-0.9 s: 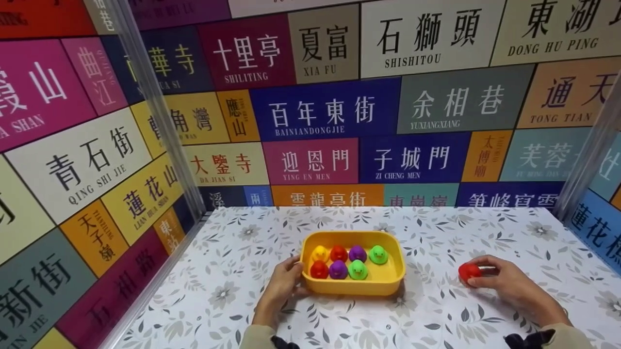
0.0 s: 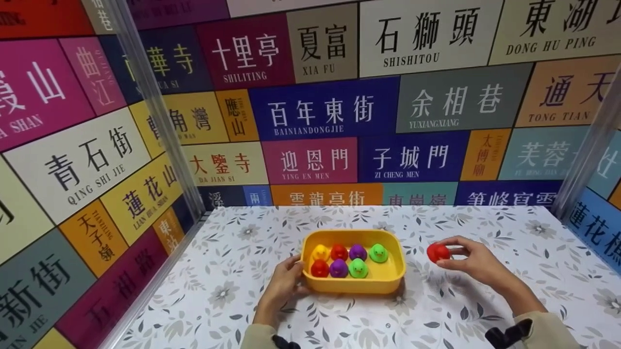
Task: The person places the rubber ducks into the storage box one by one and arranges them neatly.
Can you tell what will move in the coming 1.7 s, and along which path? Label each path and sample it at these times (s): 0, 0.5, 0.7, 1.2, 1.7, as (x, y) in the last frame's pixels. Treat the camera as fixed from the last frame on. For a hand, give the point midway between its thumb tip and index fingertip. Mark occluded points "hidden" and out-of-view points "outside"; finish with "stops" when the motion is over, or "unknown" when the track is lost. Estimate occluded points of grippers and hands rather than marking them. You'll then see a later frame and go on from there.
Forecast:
red rubber duck: (438, 253) (411, 251) (400, 254) (391, 255) (380, 263)
right hand: (441, 248) (415, 245) (405, 248) (393, 250) (385, 258)

